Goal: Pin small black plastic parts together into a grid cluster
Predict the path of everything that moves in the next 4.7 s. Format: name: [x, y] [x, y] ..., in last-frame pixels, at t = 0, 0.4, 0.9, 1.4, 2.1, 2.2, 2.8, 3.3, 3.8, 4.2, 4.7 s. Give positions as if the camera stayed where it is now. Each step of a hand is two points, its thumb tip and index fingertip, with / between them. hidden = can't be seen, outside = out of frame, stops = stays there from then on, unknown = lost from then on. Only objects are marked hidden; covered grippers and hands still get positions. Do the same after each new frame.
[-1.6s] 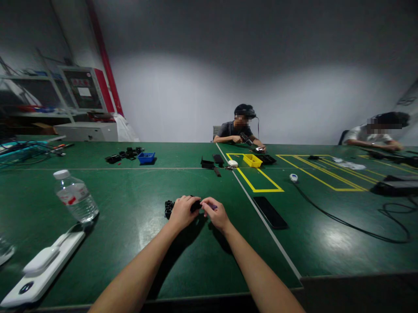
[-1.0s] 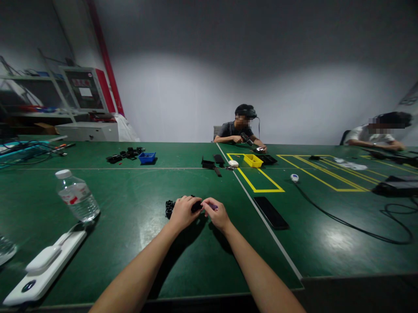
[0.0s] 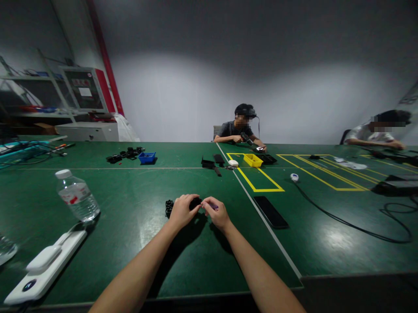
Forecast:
purple-handled screwdriver: [212, 206] [212, 206] [212, 206] [220, 197] stops
small black plastic part: [195, 203] [195, 204] [193, 201] [196, 206] [200, 219] [199, 219] [195, 217] stops
left hand: [200, 205]/[200, 198] [200, 207]/[201, 199] [197, 204]/[197, 197] [202, 208]/[200, 203] [203, 227]/[204, 220] [202, 228]/[203, 220] [199, 226]/[200, 218] [198, 225]/[200, 218] [201, 223]/[202, 214] [201, 215]/[196, 197] [200, 214]/[196, 197]
right hand: [204, 203]/[202, 206] [203, 203]/[202, 207] [202, 204]/[202, 208] [216, 194]/[214, 197] [214, 194]/[214, 197] stops

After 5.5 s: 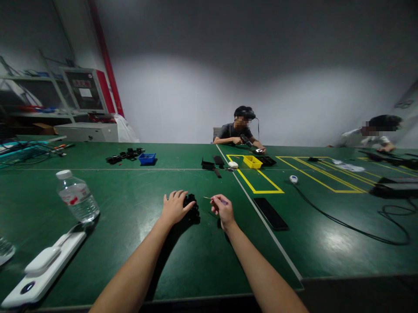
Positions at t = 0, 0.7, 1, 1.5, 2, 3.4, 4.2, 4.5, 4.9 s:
purple-handled screwdriver: [219, 201] [220, 200] [221, 200] [224, 199] [230, 197] hidden hidden hidden [218, 205]
small black plastic part: hidden hidden hidden hidden [185, 192] [209, 218] stops
left hand: [194, 203]/[189, 193] [191, 202]/[186, 197] [191, 201]/[186, 197] [190, 200]/[185, 198] [186, 197]/[185, 192] [209, 221]/[208, 220] [210, 215]/[208, 216] [206, 211]/[206, 210] [207, 210]/[208, 206]
right hand: [213, 196]/[212, 200] [213, 196]/[213, 199] [214, 195]/[213, 199] [217, 194]/[216, 197] [222, 191]/[221, 195] [219, 208]/[219, 207] [219, 208]/[220, 206] [215, 204]/[218, 204] [205, 208]/[213, 207]

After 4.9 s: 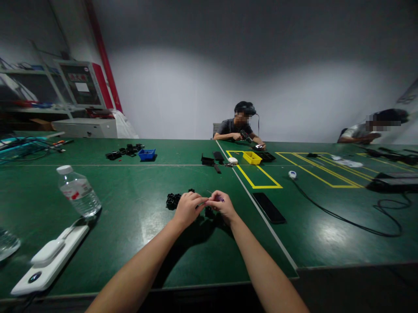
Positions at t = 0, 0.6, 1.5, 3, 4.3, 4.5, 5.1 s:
left hand: [207, 204]/[208, 200] [206, 204]/[206, 205] [198, 194]/[198, 195] [196, 193]/[198, 191] stops
right hand: [205, 203]/[213, 201] [205, 204]/[212, 201] [215, 189]/[213, 194] [206, 199]/[208, 198] stops

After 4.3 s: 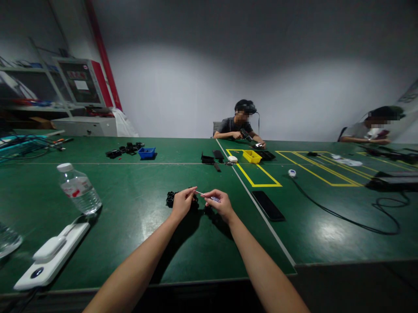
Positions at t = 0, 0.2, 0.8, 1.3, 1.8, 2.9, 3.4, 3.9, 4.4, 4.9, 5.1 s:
purple-handled screwdriver: [211, 197] [211, 198] [211, 197] [217, 194] [220, 193] [218, 194] [214, 197] [214, 200] stops
small black plastic part: [209, 210] [209, 210] [209, 210] [209, 210] [208, 209] [195, 197] stops
left hand: [195, 191]/[197, 188] [195, 192]/[198, 189] [196, 193]/[199, 189] [201, 198]/[204, 191] [210, 215]/[211, 204] [197, 200]/[200, 192] [197, 200]/[199, 192] [198, 203]/[202, 195] stops
right hand: [204, 199]/[205, 197] [204, 199]/[205, 197] [204, 197]/[207, 197] [211, 189]/[214, 193] [213, 189]/[213, 191] [214, 187]/[214, 196] [213, 191]/[213, 201] [205, 195]/[206, 204] [205, 195]/[204, 198] [204, 201]/[202, 198] [205, 201]/[203, 199]

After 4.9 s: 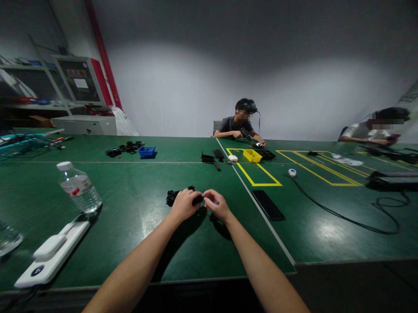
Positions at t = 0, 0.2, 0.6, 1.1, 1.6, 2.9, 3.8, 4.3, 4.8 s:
purple-handled screwdriver: [213, 201] [213, 201] [214, 200] [213, 201] [213, 202] [223, 192] stops
left hand: [198, 203]/[201, 196] [197, 202]/[201, 195] [197, 202]/[201, 194] [197, 203]/[202, 196] [197, 202]/[201, 195] [202, 203]/[204, 195] [203, 212]/[205, 204] [201, 214]/[203, 204] [202, 213]/[204, 208]
right hand: [205, 200]/[203, 197] [205, 200]/[203, 198] [206, 199]/[204, 197] [205, 199]/[203, 197] [205, 201]/[203, 198] [219, 190]/[220, 188] [217, 190]/[218, 189] stops

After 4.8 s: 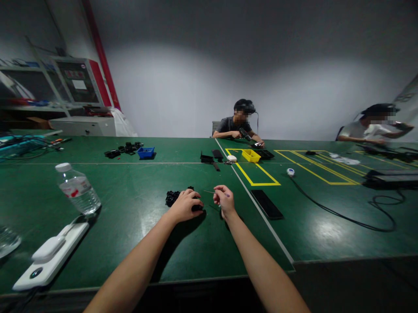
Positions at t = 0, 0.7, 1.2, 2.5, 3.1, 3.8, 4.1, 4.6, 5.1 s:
small black plastic part: hidden hidden hidden hidden [195, 187] [206, 202] stops
left hand: [201, 214]/[203, 208] [199, 210]/[199, 207] [198, 210]/[198, 207] [192, 189]/[190, 192] [196, 192]/[197, 188] [206, 206]/[207, 205] [206, 207]/[206, 206] stops
right hand: [215, 191]/[215, 189] [215, 190]/[215, 190] [215, 190]/[215, 189] [217, 189]/[217, 188] [219, 186]/[220, 186] [217, 186]/[217, 194] [216, 197]/[218, 195] [218, 200]/[216, 196] [219, 200]/[217, 197]

